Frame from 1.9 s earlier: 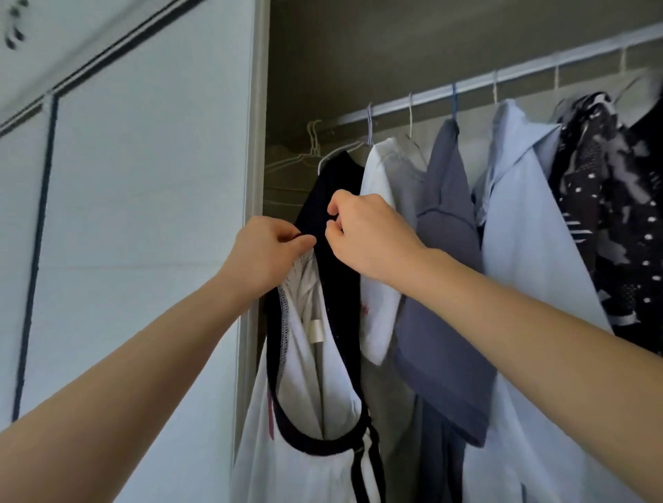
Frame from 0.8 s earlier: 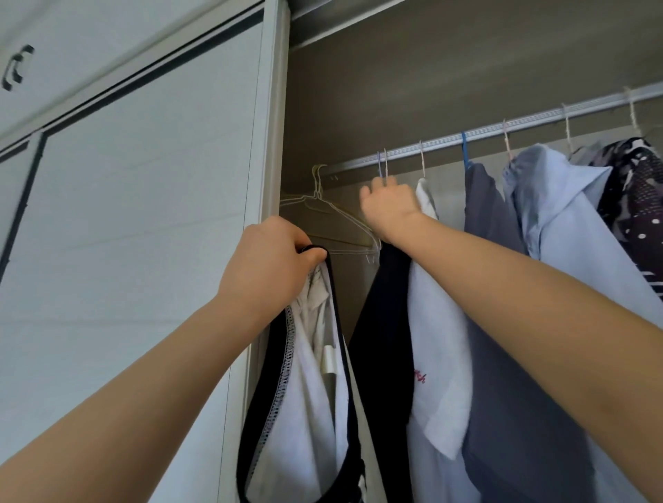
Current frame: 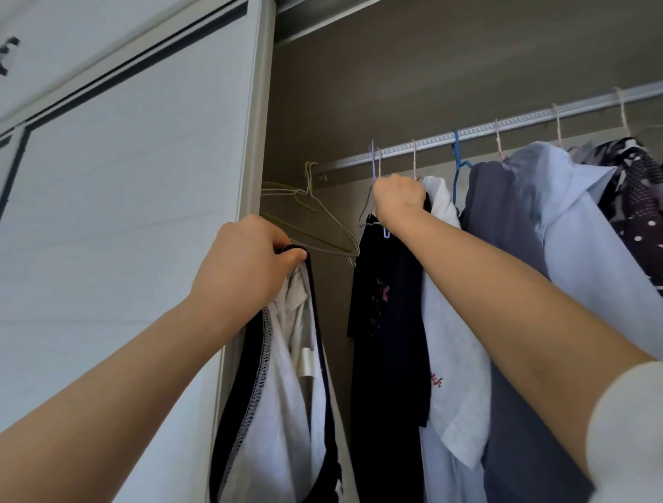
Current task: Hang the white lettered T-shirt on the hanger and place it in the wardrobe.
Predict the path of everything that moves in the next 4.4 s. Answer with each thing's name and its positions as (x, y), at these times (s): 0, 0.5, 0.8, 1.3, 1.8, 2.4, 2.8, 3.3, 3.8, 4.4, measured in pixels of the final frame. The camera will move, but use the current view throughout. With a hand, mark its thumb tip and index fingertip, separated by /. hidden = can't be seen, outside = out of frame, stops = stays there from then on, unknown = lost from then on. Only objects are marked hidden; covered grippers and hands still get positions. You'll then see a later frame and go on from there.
white lettered T-shirt with black trim: (282, 415) (285, 448) (286, 487) outside outside outside outside outside outside outside
light blue wire hanger: (377, 202) (376, 186) (363, 197) (516, 173) (649, 143) outside outside outside outside (630, 444)
left hand: (303, 242)/(288, 265) (306, 244)/(296, 258) (305, 247)/(293, 262) (319, 259)/(302, 274) (316, 250)/(300, 260) (324, 277)/(309, 287) (297, 300)/(294, 312) (304, 303)/(295, 321) (353, 296)/(338, 311) (465, 278)/(467, 288)
right hand: (397, 199)/(388, 191) (392, 186)/(385, 174) (378, 191)/(376, 182) (538, 221)/(521, 243) (610, 199)/(621, 217) outside outside outside outside outside

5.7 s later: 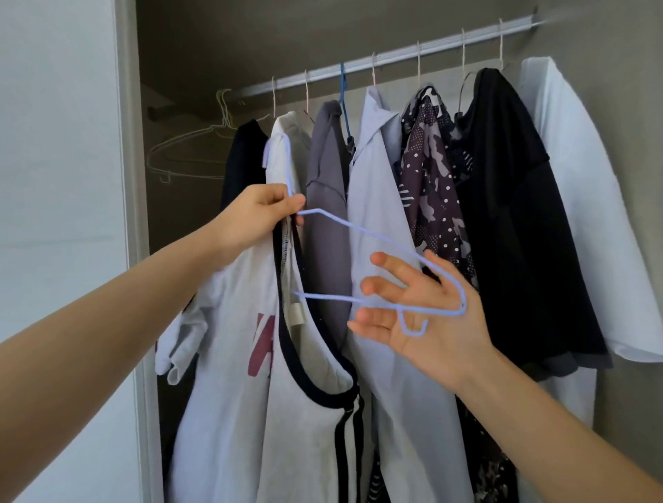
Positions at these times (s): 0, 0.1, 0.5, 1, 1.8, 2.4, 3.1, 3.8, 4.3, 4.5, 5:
white lettered T-shirt with black trim: (259, 384) (266, 380) (271, 379) (288, 364) (361, 349) (353, 350) (386, 338) (394, 338) (371, 340) (345, 332) (335, 301)
light blue wire hanger: (297, 249) (294, 246) (294, 226) (289, 223) (340, 202) (327, 209) (385, 194) (404, 190) (374, 190) (347, 181) (327, 153)
left hand: (305, 197)/(300, 225) (298, 192)/(294, 218) (299, 174)/(295, 201) (289, 174)/(288, 197) (350, 175)/(344, 190) (327, 170)/(324, 189) (284, 204)/(286, 210) (261, 227)/(245, 252) (314, 186)/(304, 208) (287, 175)/(284, 198) (296, 156)/(293, 183)
right hand: (407, 257)/(364, 267) (387, 277)/(350, 273) (320, 381)/(289, 333) (376, 358)/(393, 351) (384, 182)/(388, 195) (413, 229)/(437, 238) (494, 204)/(460, 171) (515, 192)/(477, 161) (460, 188)/(440, 172) (454, 185)/(424, 154) (375, 163)/(355, 176)

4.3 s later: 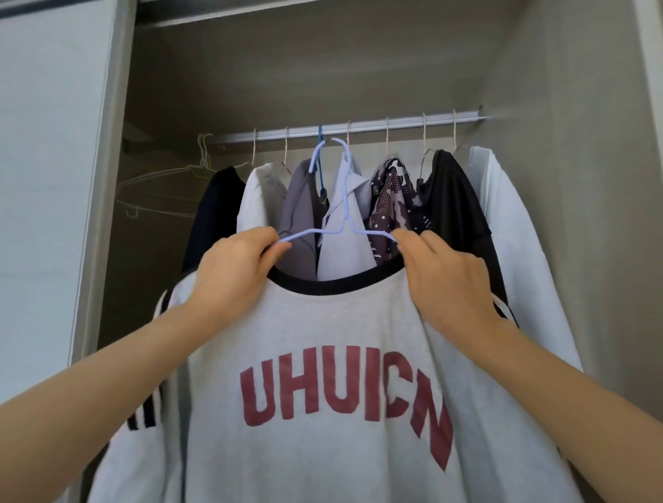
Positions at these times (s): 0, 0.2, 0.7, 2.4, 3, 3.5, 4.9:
white lettered T-shirt with black trim: (331, 399) (305, 391) (297, 357) (133, 323) (193, 289) (166, 306) (172, 295)
light blue wire hanger: (342, 249) (317, 240) (300, 213) (194, 161) (209, 160) (197, 164) (213, 171)
left hand: (286, 241)/(274, 260) (260, 229)/(255, 248) (271, 210)/(266, 233) (121, 248)/(122, 199) (167, 224)/(149, 193) (140, 220)/(122, 190) (139, 238)/(155, 229)
right hand: (419, 254)/(402, 237) (413, 252)/(388, 223) (343, 231)/(324, 239) (140, 152)/(170, 151) (158, 162)/(187, 157) (142, 148)/(166, 152) (182, 166)/(188, 170)

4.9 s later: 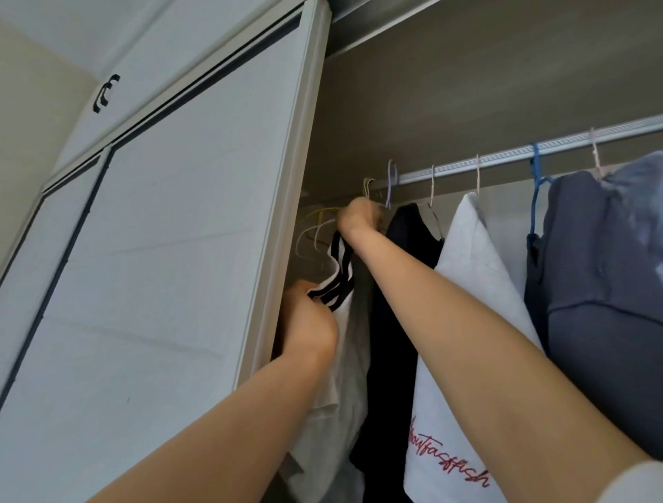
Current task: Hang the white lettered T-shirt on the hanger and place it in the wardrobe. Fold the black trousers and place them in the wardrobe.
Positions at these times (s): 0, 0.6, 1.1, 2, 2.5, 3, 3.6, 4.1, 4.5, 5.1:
white lettered T-shirt with black trim: (337, 384) (335, 370) (340, 370) (331, 443) (394, 453) (394, 453) hidden hidden hidden hidden
left hand: (309, 300)/(326, 288) (311, 307)/(336, 299) (303, 312)/(315, 301) (342, 449)/(347, 414) outside unknown
right hand: (352, 210)/(356, 216) (342, 223)/(352, 225) (353, 229)/(360, 230) (333, 333)/(343, 304) outside/(310, 494) unknown

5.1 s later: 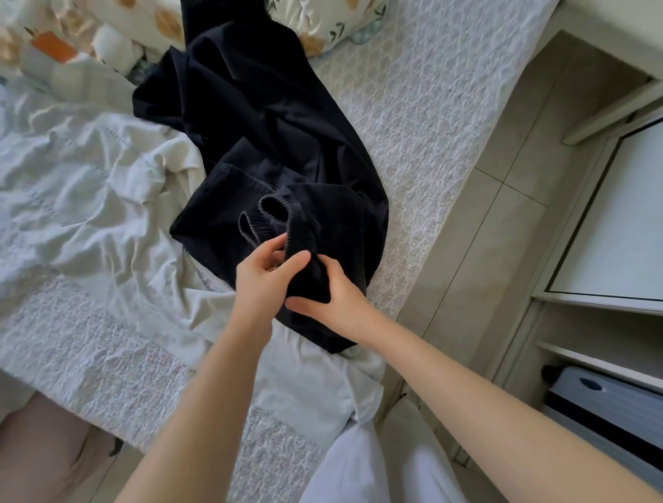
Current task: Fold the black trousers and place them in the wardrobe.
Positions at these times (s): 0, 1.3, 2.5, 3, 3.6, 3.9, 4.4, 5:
black trousers with white drawstring: (290, 244) outside hidden hidden hidden hidden hidden hidden

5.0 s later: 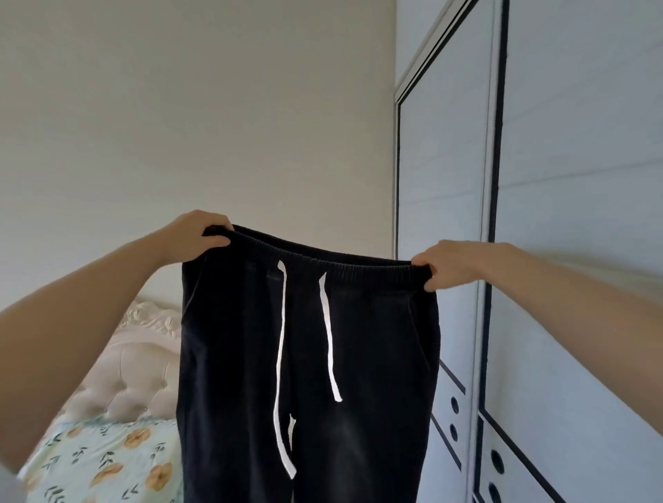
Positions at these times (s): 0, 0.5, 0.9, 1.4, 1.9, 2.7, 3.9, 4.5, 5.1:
black trousers with white drawstring: (306, 394) (313, 352) (304, 368) (287, 418) (246, 492) outside (144, 494) (146, 490) (115, 492)
left hand: (227, 240)/(232, 243) (235, 244)/(225, 222) (198, 241)/(187, 245) (198, 281)/(205, 279) (109, 330)/(114, 330) outside (72, 451)/(59, 453) (141, 433)/(139, 431) (107, 422)/(123, 431)
right hand: (421, 286)/(418, 279) (409, 215)/(423, 210) (397, 230)/(402, 226) (392, 242)/(392, 233) (329, 261)/(322, 250) (195, 401)/(186, 398) (172, 406)/(173, 395) (187, 414)/(196, 422) (115, 436)/(121, 431)

